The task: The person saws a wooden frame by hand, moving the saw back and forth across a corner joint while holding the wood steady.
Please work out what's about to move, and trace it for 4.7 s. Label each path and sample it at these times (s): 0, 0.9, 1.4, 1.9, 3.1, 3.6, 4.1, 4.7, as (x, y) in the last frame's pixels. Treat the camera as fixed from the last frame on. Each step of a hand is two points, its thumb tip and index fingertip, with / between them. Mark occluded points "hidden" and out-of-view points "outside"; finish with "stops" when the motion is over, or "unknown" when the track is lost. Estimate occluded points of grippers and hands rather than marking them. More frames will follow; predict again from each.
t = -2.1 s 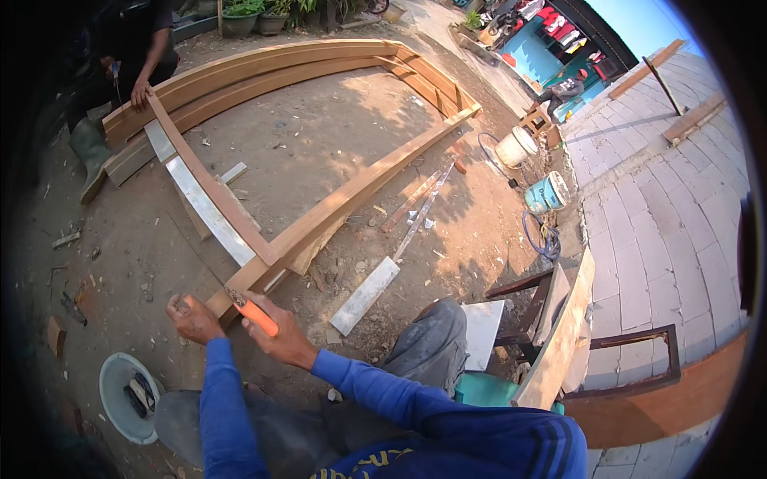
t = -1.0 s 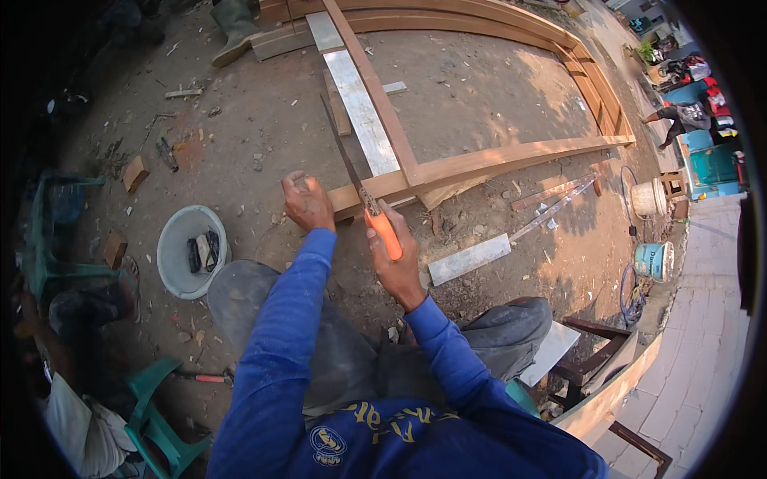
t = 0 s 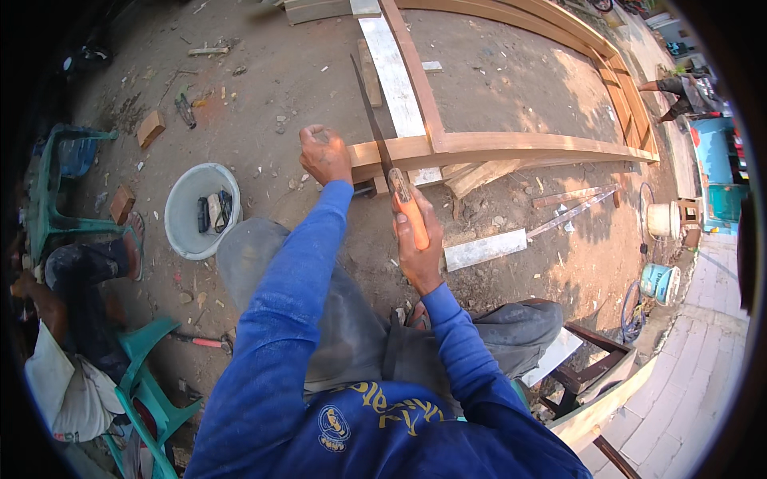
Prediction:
hand saw with orange handle: (387, 162) (410, 181) (391, 171) (387, 174) (389, 169) (388, 167) (398, 210) (405, 224)
left hand: (330, 133)/(321, 131) (357, 141)/(345, 142) (349, 140)/(335, 144) (349, 139)/(337, 143) (352, 139)/(343, 144) stops
right hand: (404, 221)/(417, 193) (400, 224)/(415, 196) (391, 221)/(410, 194) (391, 224)/(408, 195) (393, 224)/(410, 195) (397, 226)/(410, 199) (410, 279)/(425, 249) (421, 282)/(435, 253)

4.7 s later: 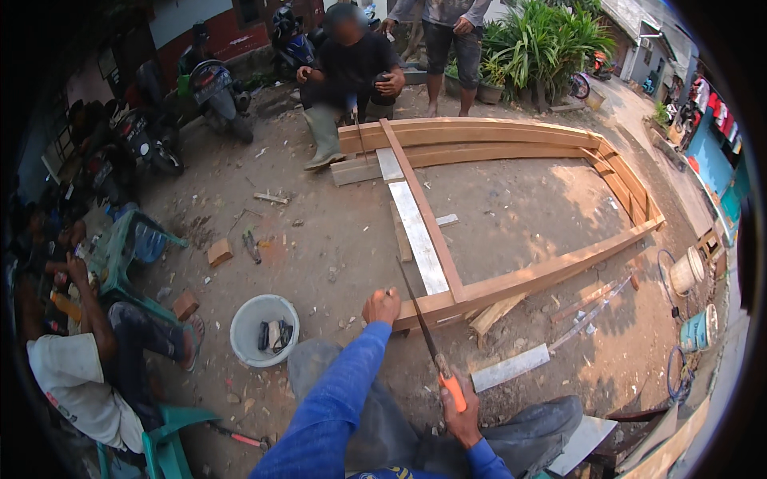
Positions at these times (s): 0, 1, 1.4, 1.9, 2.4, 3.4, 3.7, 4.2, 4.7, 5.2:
left hand: (393, 289)/(386, 294) (394, 286)/(386, 288) (383, 286)/(370, 282) (376, 302)/(370, 305) stops

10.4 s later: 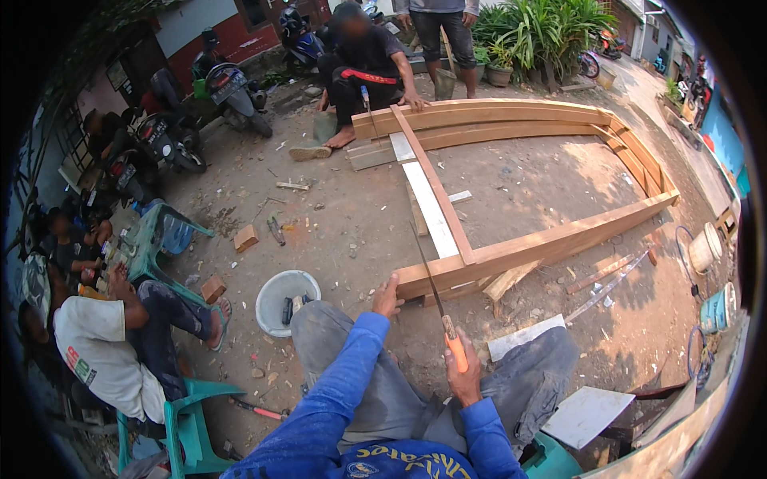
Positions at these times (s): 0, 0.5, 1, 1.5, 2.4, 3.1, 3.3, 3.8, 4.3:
hand saw with orange handle: (440, 308) (442, 306) (446, 320) (432, 280) (446, 316) (429, 258) (448, 323) (436, 296) (427, 257)
left hand: (395, 273)/(389, 281) (393, 267)/(379, 269) (411, 257)/(403, 263) (412, 260)/(405, 264) (409, 258)/(403, 262) (416, 257)/(408, 256) (409, 263)/(400, 261) (406, 259)/(398, 257) (412, 256)/(403, 254)
right hand: (448, 351)/(461, 328) (450, 350)/(461, 327) (454, 360)/(467, 337) (447, 316)/(456, 293) (464, 358)/(472, 336) (445, 291)/(452, 275) (466, 365)/(477, 343) (451, 328)/(460, 309) (441, 282)/(448, 264)

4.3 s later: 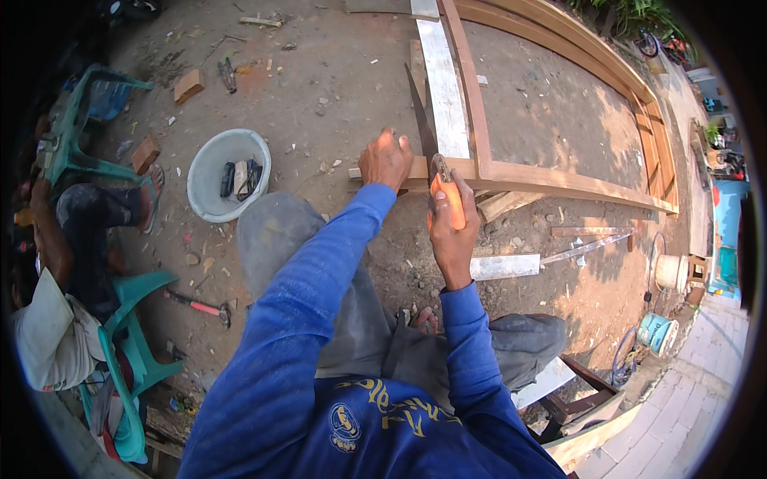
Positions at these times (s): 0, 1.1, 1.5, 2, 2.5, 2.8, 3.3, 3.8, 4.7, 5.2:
hand saw with orange handle: (431, 152) (436, 170) (444, 279) (428, 163) (434, 169) (443, 281) (436, 235) (433, 201) (435, 166) (434, 212)
left hand: (402, 137)/(389, 129) (407, 139)/(394, 134) (398, 140)/(385, 137) (400, 138)/(388, 135) (406, 137)/(391, 133) (397, 138)/(384, 135) (397, 142)/(384, 138) (398, 136)/(386, 132) (403, 139)/(390, 135) (404, 138)/(394, 146)
right hand: (443, 194)/(456, 171) (450, 213)/(465, 187) (454, 356)/(476, 324) (442, 215)/(455, 191) (446, 227)/(455, 203) (452, 360)/(470, 330) (448, 307)/(464, 278) (451, 250)/(464, 225) (447, 223)/(458, 199) (452, 278)/(467, 250)

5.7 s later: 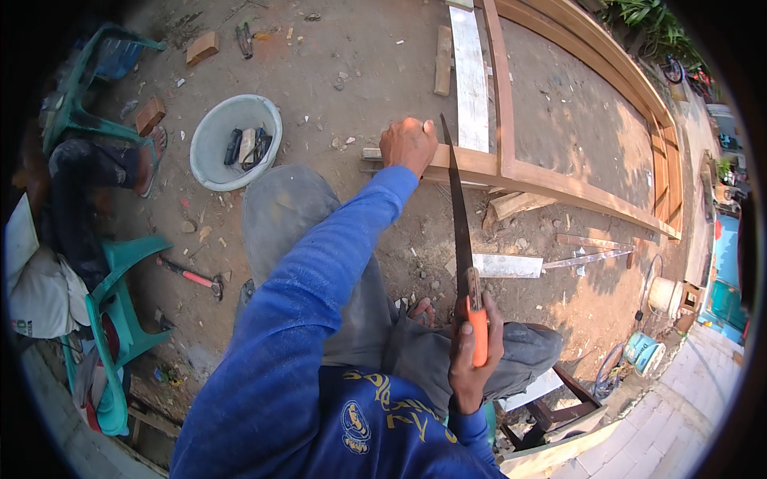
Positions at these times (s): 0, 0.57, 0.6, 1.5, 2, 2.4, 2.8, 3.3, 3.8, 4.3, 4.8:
hand saw with orange handle: (464, 251) (461, 228) (458, 194) (461, 289) (458, 282) (459, 173) (462, 172) (458, 200) (461, 246) (457, 285) (458, 293)
right hand: (470, 313)/(489, 285) (470, 291)/(485, 265) (475, 261)/(488, 236) (464, 356)/(485, 327) (460, 350)/(481, 322) (469, 234)/(485, 211) (467, 239)/(483, 216) (470, 276)/(488, 251) (462, 312)/(481, 287) (457, 349)/(477, 323) (459, 361)/(481, 331)

